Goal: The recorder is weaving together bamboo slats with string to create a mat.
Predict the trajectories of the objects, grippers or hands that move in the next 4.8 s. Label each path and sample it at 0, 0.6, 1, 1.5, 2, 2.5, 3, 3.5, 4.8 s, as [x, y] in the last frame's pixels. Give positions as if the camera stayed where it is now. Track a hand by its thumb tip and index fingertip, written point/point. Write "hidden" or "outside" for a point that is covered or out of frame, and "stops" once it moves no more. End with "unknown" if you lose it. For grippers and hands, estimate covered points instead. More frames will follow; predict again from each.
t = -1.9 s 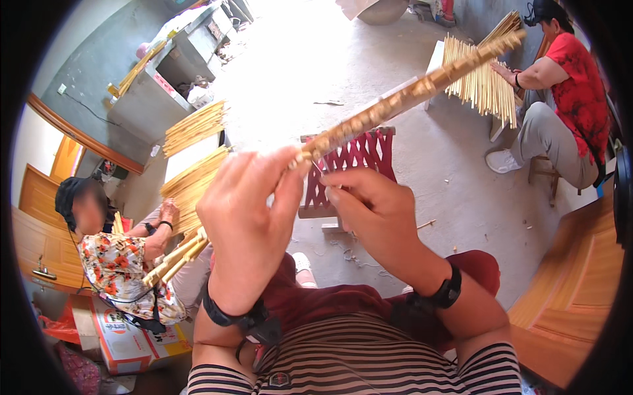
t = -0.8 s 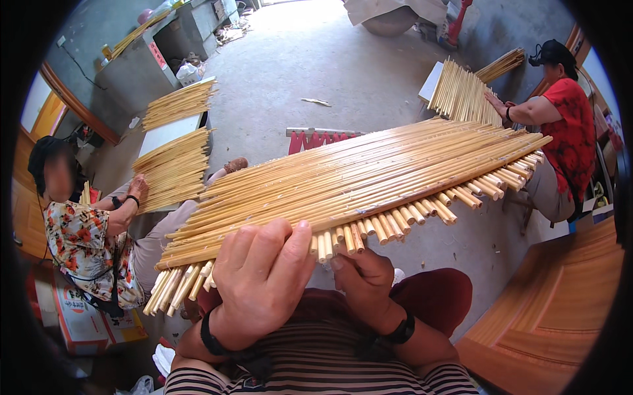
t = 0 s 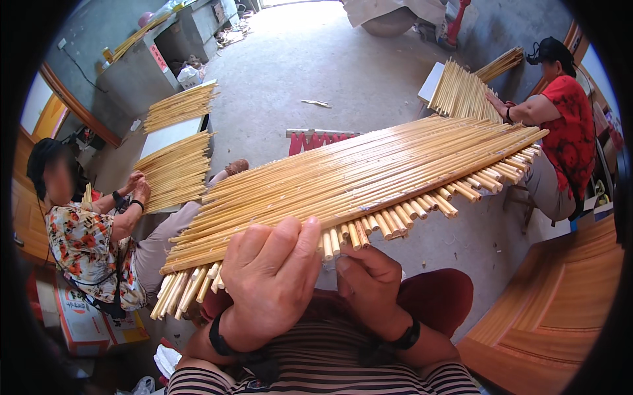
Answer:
bamboo slat mat: [346, 185] [338, 182] [338, 184] [337, 201] [340, 227] [339, 223] [341, 217] [345, 215] [346, 169]
needle with white string: hidden [347, 283] [347, 290] [347, 293] [335, 295] [339, 301] [345, 294] [338, 229] [329, 228]
left hand: [302, 248]/[314, 221] [301, 244]/[306, 219] [301, 243]/[305, 219] [302, 254]/[307, 233] [315, 285]/[319, 262] [314, 278]/[319, 257] [316, 270]/[326, 254] [316, 271]/[325, 255] [309, 239]/[315, 232]
right hand: [339, 261]/[333, 246] [335, 250]/[328, 236] [334, 252]/[325, 239] [332, 260]/[320, 257] [341, 280]/[334, 280] [343, 272]/[335, 274] [346, 259]/[341, 262] [344, 261]/[343, 271] [377, 245]/[378, 224]

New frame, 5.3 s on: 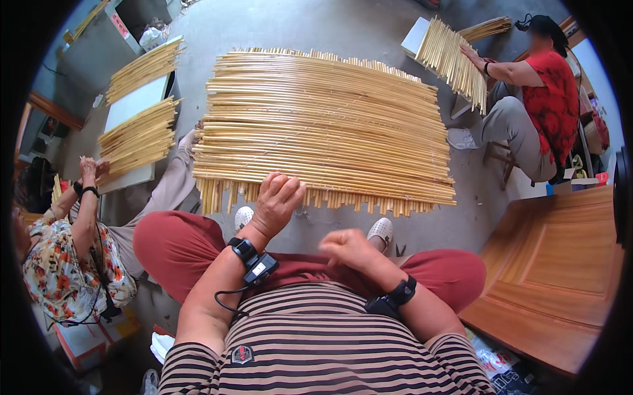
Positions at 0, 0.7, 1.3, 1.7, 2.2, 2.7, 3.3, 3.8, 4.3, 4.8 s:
bamboo slat mat: [324, 128] [314, 126] [314, 127] [342, 140] [372, 147] [420, 97] [429, 108] [446, 118] [447, 120] [412, 123]
needle with white string: [323, 167] [323, 167] [323, 167] [321, 168] [324, 146] [378, 64] [363, 124] [352, 165] [365, 155] [377, 145]
left hand: [298, 195]/[304, 184] [294, 186]/[304, 194] [276, 170]/[286, 178] [277, 195]/[300, 223] [310, 202]/[312, 166] [361, 92]/[346, 76] [364, 113]/[359, 97] [361, 134]/[360, 113] [370, 139]/[357, 113] [372, 136]/[363, 117]
right hand: [324, 241]/[323, 245] [315, 186]/[316, 184] [310, 218]/[307, 215] [322, 193]/[316, 197] [330, 185]/[314, 186] [399, 139]/[398, 116] [374, 131]/[368, 119] [355, 136]/[335, 140] [357, 149]/[345, 153] [365, 172]/[363, 180]

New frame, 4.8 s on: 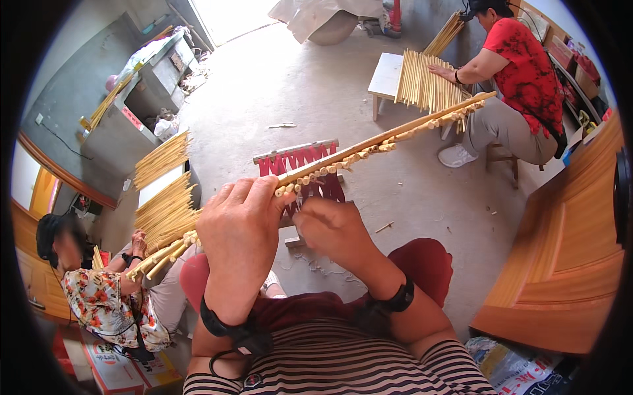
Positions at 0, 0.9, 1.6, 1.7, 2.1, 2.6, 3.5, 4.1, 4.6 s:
bamboo slat mat: [312, 174] [310, 175] [318, 181] [318, 180] [316, 181] [317, 184] [316, 185] [317, 186] [309, 188]
needle with white string: [300, 197] [298, 208] [295, 198] [297, 204] [305, 229] [316, 261] [315, 263] hidden hidden
left hand: [282, 194]/[271, 183] [280, 199]/[273, 185] [289, 220]/[283, 201] [288, 219]/[282, 201] [292, 223]/[284, 204] [292, 230]/[287, 210] [291, 232]/[290, 210] [294, 237]/[290, 212] [293, 239]/[288, 218]
right hand: [298, 219]/[303, 225] [309, 207]/[301, 207] [305, 225]/[301, 231] [305, 228]/[300, 234] [309, 231]/[299, 227] [308, 233]/[300, 228] [314, 241]/[304, 234] [315, 241]/[307, 239] [314, 235]/[307, 239]

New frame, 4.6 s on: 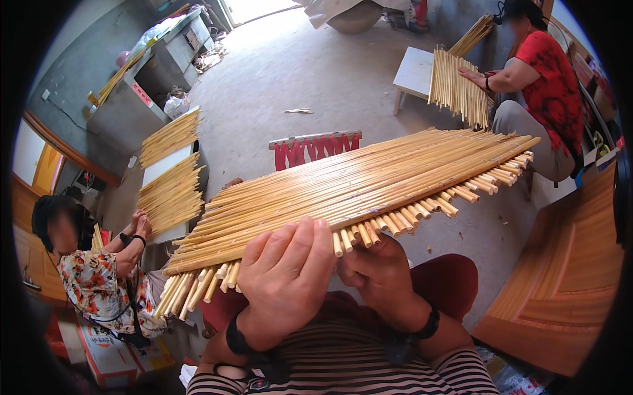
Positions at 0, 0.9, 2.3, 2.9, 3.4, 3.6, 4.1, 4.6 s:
bamboo slat mat: [348, 191] [347, 191] [346, 200] [348, 205] [337, 181] [320, 180] [319, 180] [313, 180]
needle with white string: hidden hidden hidden [340, 230] [303, 218] [300, 219] [295, 221] [262, 218]
left hand: [324, 247]/[323, 224] [317, 244]/[312, 221] [335, 258]/[327, 239] [329, 262]/[325, 242] [290, 237]/[293, 224] [294, 231]/[296, 221] [298, 237]/[304, 226] [303, 237]/[307, 226]
right hand: [347, 242]/[338, 246] [337, 253]/[330, 254] [350, 259]/[350, 267] [355, 254]/[350, 260] [343, 236]/[340, 218] [346, 268]/[345, 263] [321, 225]/[321, 223] [304, 216]/[306, 217]

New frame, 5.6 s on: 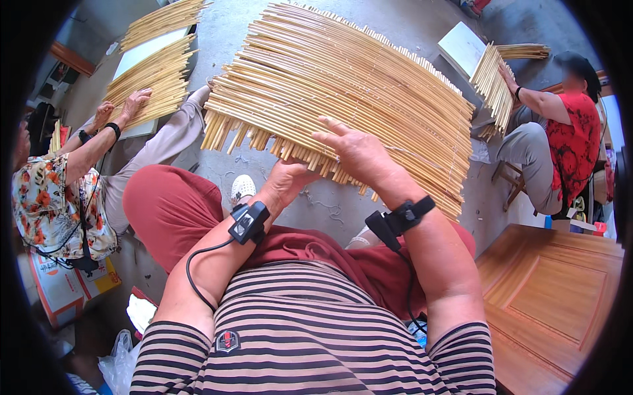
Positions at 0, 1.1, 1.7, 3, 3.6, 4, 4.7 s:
bamboo slat mat: [346, 97] [343, 97] [350, 102] [346, 70] [553, 85] hidden [558, 41]
needle with white string: [391, 150] [400, 160] [418, 165] [390, 92] [549, 157] [585, 231] [552, 146]
left hand: [310, 163]/[312, 143] [310, 184]/[316, 163] [295, 154]/[306, 145] [316, 150]/[314, 111] [512, 157]/[528, 120] unknown
right hand: [339, 149]/[318, 134] [335, 146]/[337, 147] [339, 148]/[335, 150] [356, 141]/[350, 103] [530, 181]/[550, 164] [558, 248]/[581, 220] [517, 193]/[554, 156]

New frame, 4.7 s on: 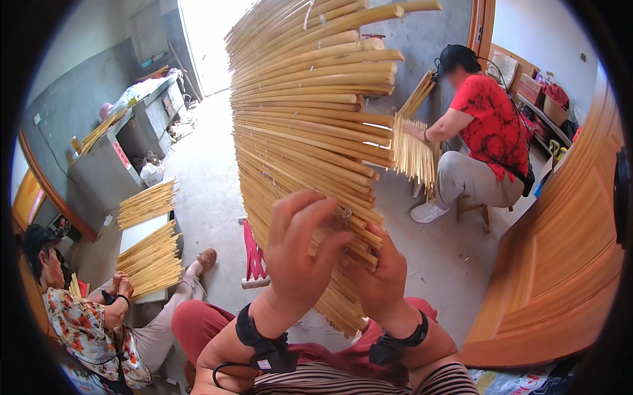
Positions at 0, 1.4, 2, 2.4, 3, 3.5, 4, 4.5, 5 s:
bamboo slat mat: [307, 148] [321, 152] [237, 147] [277, 248] [269, 254] stops
needle with white string: [344, 212] [340, 226] hidden hidden [330, 280] [285, 304] [284, 264] [299, 259] [313, 268]
left hand: [339, 227]/[329, 202] [324, 235]/[322, 189] [286, 243]/[291, 240] [257, 295]/[262, 291] [261, 297]/[284, 292] [270, 297]/[276, 295] [271, 296]/[277, 295] [264, 296]/[277, 294] [270, 293]/[277, 294]
right hand: [341, 256]/[358, 213] [352, 260]/[367, 214] [323, 247]/[315, 218] [285, 288]/[272, 275] [286, 297]/[279, 291] [282, 303]/[288, 304] [291, 243]/[283, 238] [278, 296]/[279, 295] [277, 296]/[285, 300]

